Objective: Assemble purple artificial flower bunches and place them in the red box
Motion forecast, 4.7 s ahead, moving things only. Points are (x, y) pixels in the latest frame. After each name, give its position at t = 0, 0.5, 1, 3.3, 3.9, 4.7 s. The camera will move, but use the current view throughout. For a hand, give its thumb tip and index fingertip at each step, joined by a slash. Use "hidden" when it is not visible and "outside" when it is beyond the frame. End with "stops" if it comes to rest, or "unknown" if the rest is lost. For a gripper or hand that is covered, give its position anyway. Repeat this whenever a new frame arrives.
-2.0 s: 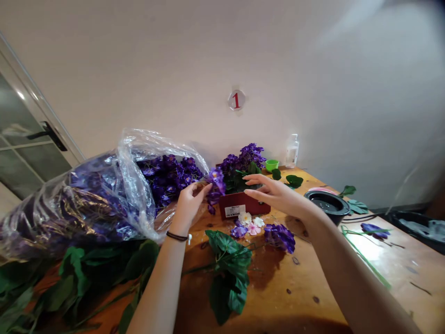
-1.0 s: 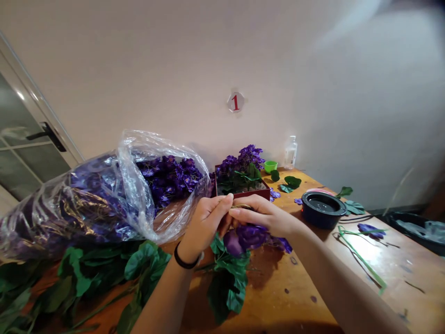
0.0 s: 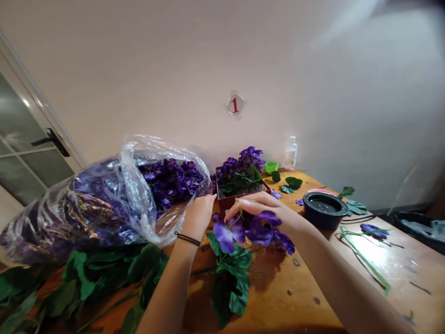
green leafy stem with purple flowers: (232, 267) (232, 267) (232, 267) (249, 255) (235, 234) (225, 236)
purple flower cluster: (247, 229) (254, 199) (263, 199) hidden (342, 162) (267, 189)
left hand: (215, 196)/(216, 201) (234, 200)/(232, 212) (245, 200)/(237, 217) (249, 235)/(248, 239) (246, 212)/(244, 215) (236, 210)/(234, 212)
right hand: (238, 203)/(227, 222) (240, 208)/(240, 233) (237, 203)/(235, 191) unknown

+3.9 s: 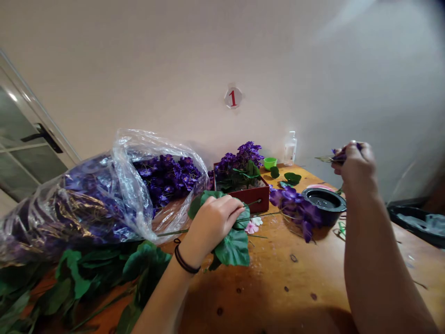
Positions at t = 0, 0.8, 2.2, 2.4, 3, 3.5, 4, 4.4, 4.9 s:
green leafy stem with purple flowers: (231, 232) (222, 234) (224, 227) (224, 225) (226, 224) (226, 224) (226, 247) (221, 247) (221, 247)
purple flower cluster: (343, 156) (267, 185) (264, 178) (264, 179) (264, 179) (265, 179) (259, 217) (252, 219) (252, 219)
left hand: (243, 209)/(242, 212) (233, 207)/(230, 209) (233, 202)/(229, 207) (231, 201)/(228, 207) (232, 201)/(229, 210) (233, 201)/(230, 209) (232, 224)/(231, 230) (184, 189)/(173, 179) (151, 200)/(136, 195)
right hand: (344, 146)/(337, 148) (262, 164)/(264, 177) (251, 183)/(264, 179) (252, 182)/(264, 179) (251, 183)/(263, 180) (250, 183)/(263, 180) (266, 194)/(262, 191) (271, 186)/(266, 182) (263, 183)/(260, 183)

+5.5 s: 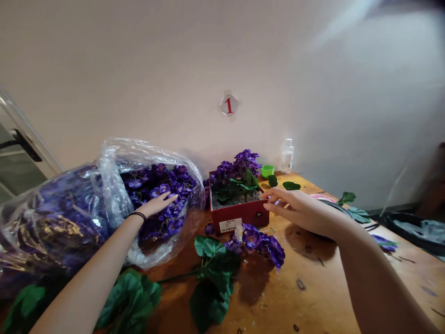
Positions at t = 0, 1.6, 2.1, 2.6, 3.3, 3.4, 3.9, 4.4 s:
purple flower cluster: hidden hidden (166, 210) (159, 201) (261, 200) (265, 202) (248, 215) (256, 293)
left hand: (173, 197)/(168, 197) (174, 203)/(162, 195) (174, 218)/(169, 211) (166, 201)/(166, 199) (238, 216)/(234, 226) (241, 219)/(241, 227) (244, 238)/(237, 257) (225, 232)/(223, 249)
right hand: (266, 205)/(262, 201) (263, 213)/(256, 211) (265, 229)/(254, 221) (266, 218)/(257, 213) (247, 212)/(241, 203) (257, 196)/(243, 194) (251, 196)/(233, 195) (232, 248)/(234, 249)

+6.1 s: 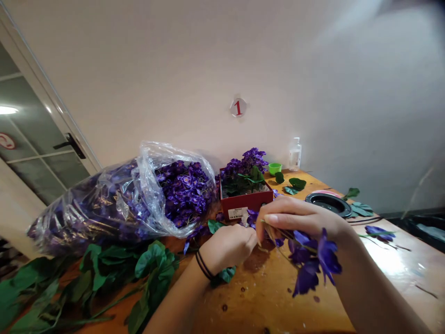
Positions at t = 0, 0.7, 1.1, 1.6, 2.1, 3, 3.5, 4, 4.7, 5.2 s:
green leafy stem with purple flowers: (224, 264) (224, 264) (224, 264) (224, 264) (224, 264) (241, 247) (239, 246) (241, 231) (233, 224) (233, 226)
purple flower cluster: (307, 256) (277, 221) (257, 196) (270, 189) (273, 193) (326, 190) hidden hidden (331, 181) (327, 182)
left hand: (260, 235)/(255, 244) (247, 213)/(243, 224) (247, 202)/(242, 219) (254, 205)/(253, 228) (261, 218)/(259, 236) (248, 235)/(245, 237) (247, 229)/(244, 231) (244, 214)/(243, 216) (237, 205)/(237, 206) (237, 205)/(237, 207)
right hand: (265, 219)/(263, 243) (246, 199)/(229, 200) (239, 217)/(238, 192) (256, 189)/(256, 179) (261, 180)/(258, 185) (318, 184)/(331, 185) unknown

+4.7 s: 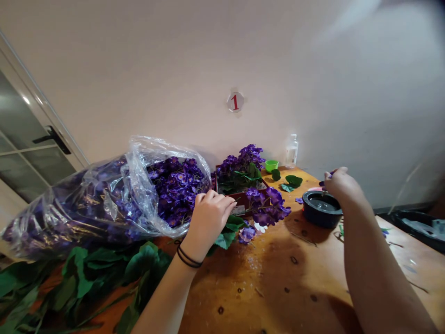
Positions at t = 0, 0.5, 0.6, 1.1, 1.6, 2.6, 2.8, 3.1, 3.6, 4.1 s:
green leafy stem with purple flowers: (231, 226) (231, 228) (231, 229) (231, 230) (231, 230) (227, 233) (230, 235) (229, 236) (221, 240) (221, 239)
purple flower cluster: (330, 178) (325, 179) (325, 182) (325, 182) (334, 168) (329, 174) (328, 162) (279, 177) (266, 184) (267, 184)
left hand: (235, 204)/(234, 205) (234, 204)/(234, 206) (234, 204)/(234, 206) (236, 204)/(236, 206) (236, 205)/(236, 207) (237, 207)/(238, 208) (240, 208)/(237, 208) stops
right hand: (324, 173)/(333, 175) (319, 177)/(328, 178) (317, 181)/(326, 181) (317, 182)/(330, 179) (326, 164)/(336, 163) (320, 173)/(329, 173) (322, 150)/(328, 152) (276, 159)/(277, 167) (264, 166)/(267, 175) (263, 167)/(267, 175)

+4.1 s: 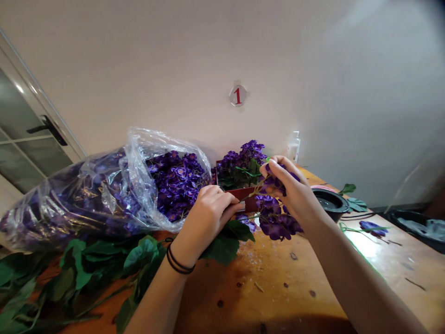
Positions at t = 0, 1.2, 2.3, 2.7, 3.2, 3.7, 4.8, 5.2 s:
green leafy stem with purple flowers: (228, 235) (225, 233) (235, 235) (238, 223) (253, 255) (255, 266) stops
purple flower cluster: (277, 178) (267, 183) (279, 177) (246, 160) (293, 237) (313, 267) stops
purple flower cluster: hidden hidden hidden hidden (195, 231) (198, 224) (253, 179) (236, 169)
left hand: (242, 206)/(236, 207) (237, 202)/(233, 203) (236, 202)/(234, 201) (225, 189)/(224, 195) (262, 238)/(258, 241) (200, 230)/(199, 223) (251, 199)/(245, 212) (231, 187)/(237, 207)
right hand: (269, 162)/(272, 170) (247, 193)/(256, 176) (250, 182)/(260, 169) (290, 157)/(292, 138) (323, 146)/(323, 130) (307, 157)/(300, 154) (250, 187)/(256, 182) (256, 204)/(247, 175)

